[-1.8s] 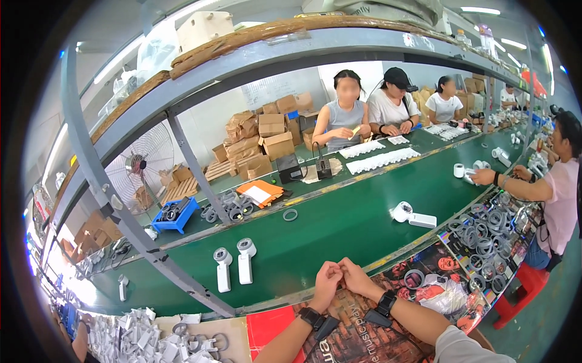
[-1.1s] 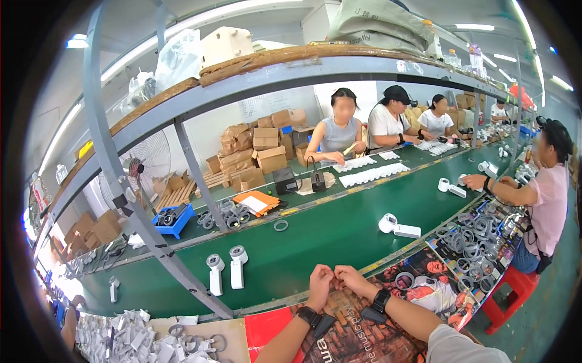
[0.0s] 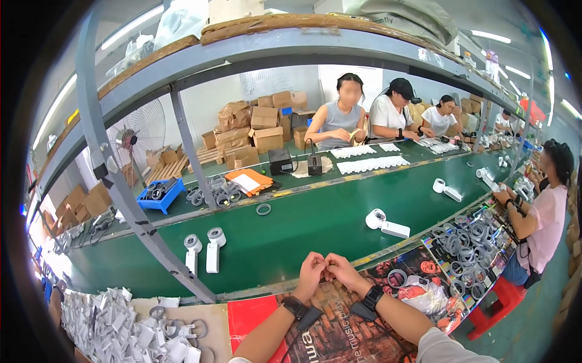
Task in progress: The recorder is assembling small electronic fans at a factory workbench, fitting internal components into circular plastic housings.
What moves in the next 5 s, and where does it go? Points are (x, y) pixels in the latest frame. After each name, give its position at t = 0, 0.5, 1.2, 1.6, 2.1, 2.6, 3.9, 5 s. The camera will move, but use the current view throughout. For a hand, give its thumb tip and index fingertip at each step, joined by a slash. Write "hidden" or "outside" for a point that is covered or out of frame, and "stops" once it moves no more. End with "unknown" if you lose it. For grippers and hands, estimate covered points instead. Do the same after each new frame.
left hand: (323, 261)/(323, 260) (325, 261)/(324, 259) (340, 262)/(337, 259) (342, 268)/(341, 263) (343, 267)/(343, 262) (343, 267)/(343, 263) (338, 270)/(336, 266) (337, 267)/(335, 263)
right hand: (326, 268)/(326, 267) (323, 261)/(326, 263) outside/(354, 6) (326, 39)/(348, 37) (346, 5)/outside (359, 14)/outside (322, 8)/outside outside

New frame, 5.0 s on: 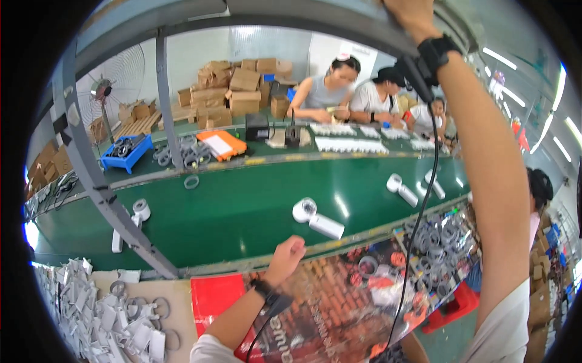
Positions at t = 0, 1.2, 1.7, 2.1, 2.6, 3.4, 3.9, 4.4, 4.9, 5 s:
white handheld fan: (316, 219) (300, 224) (259, 259) (217, 228) (244, 230) (243, 246) (305, 257) (295, 258) (278, 218) (280, 218)
gray plastic ring: (191, 181) (191, 181) (191, 181) (177, 192) hidden hidden (358, 165) (360, 142) (349, 153) (346, 158)
left hand: (305, 249)/(302, 244) (296, 215)/(279, 200) (275, 258)/(252, 187) (250, 237)/(224, 178) (262, 263)/(238, 188) (257, 258)/(240, 206) (312, 266)/(303, 226) (301, 272)/(291, 220) (286, 224)/(259, 187) (289, 226)/(266, 189)
right hand: outside (320, 246)/(328, 220) (227, 216)/(220, 196) (196, 194)/(200, 188) (181, 214)/(175, 206) (245, 225)/(242, 214) (334, 212)/(334, 204) (337, 218)/(316, 195) (311, 241)/(337, 190) (318, 235)/(341, 190)

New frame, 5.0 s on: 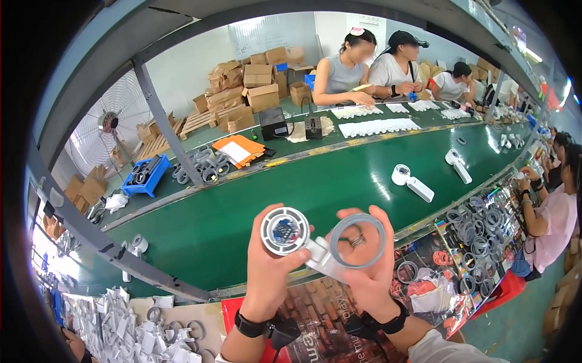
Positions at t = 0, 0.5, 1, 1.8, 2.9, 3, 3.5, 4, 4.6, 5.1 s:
white handheld fan: (303, 245) (304, 248) (314, 247) (308, 246) (335, 271) (336, 268) (275, 238) (291, 202) stops
gray plastic ring: (357, 240) (365, 231) (364, 249) (353, 247) (343, 272) (341, 270) (260, 208) (283, 183) stops
left hand: (314, 254)/(284, 208) (313, 256)/(280, 212) (323, 259)/(289, 210) (325, 258)/(290, 210) (342, 271)/(345, 235) (348, 276)/(354, 240) (244, 208)/(235, 197) (271, 222)/(260, 202) (296, 258)/(296, 233) (295, 261)/(293, 237)
right hand: (346, 271)/(375, 200) (404, 240)/(378, 195) (367, 284)/(380, 209) (341, 269)/(366, 209) (342, 236)/(327, 230) (344, 231)/(325, 232) (298, 263)/(290, 265) (316, 246)/(320, 222) (408, 285)/(406, 263) (397, 279)/(408, 261)

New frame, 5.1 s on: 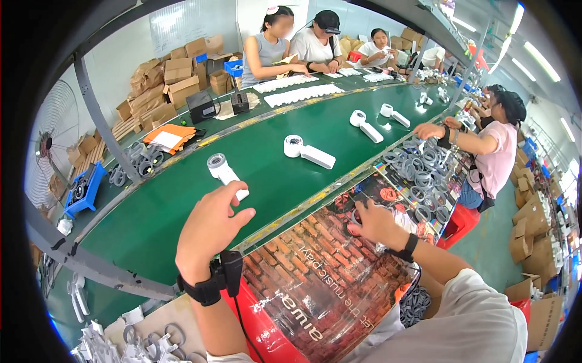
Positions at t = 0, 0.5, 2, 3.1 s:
gray plastic ring: (359, 216) (296, 137) (347, 155) (289, 179)
white handheld fan: (307, 152) (307, 152) (253, 207) (249, 211)
left hand: (251, 214)/(243, 191) (234, 210)/(225, 190) (287, 198)/(236, 153) (282, 197)/(266, 161)
right hand: (353, 224)/(359, 205) (303, 148)/(296, 130) (310, 214)/(333, 136) (289, 204)/(274, 160)

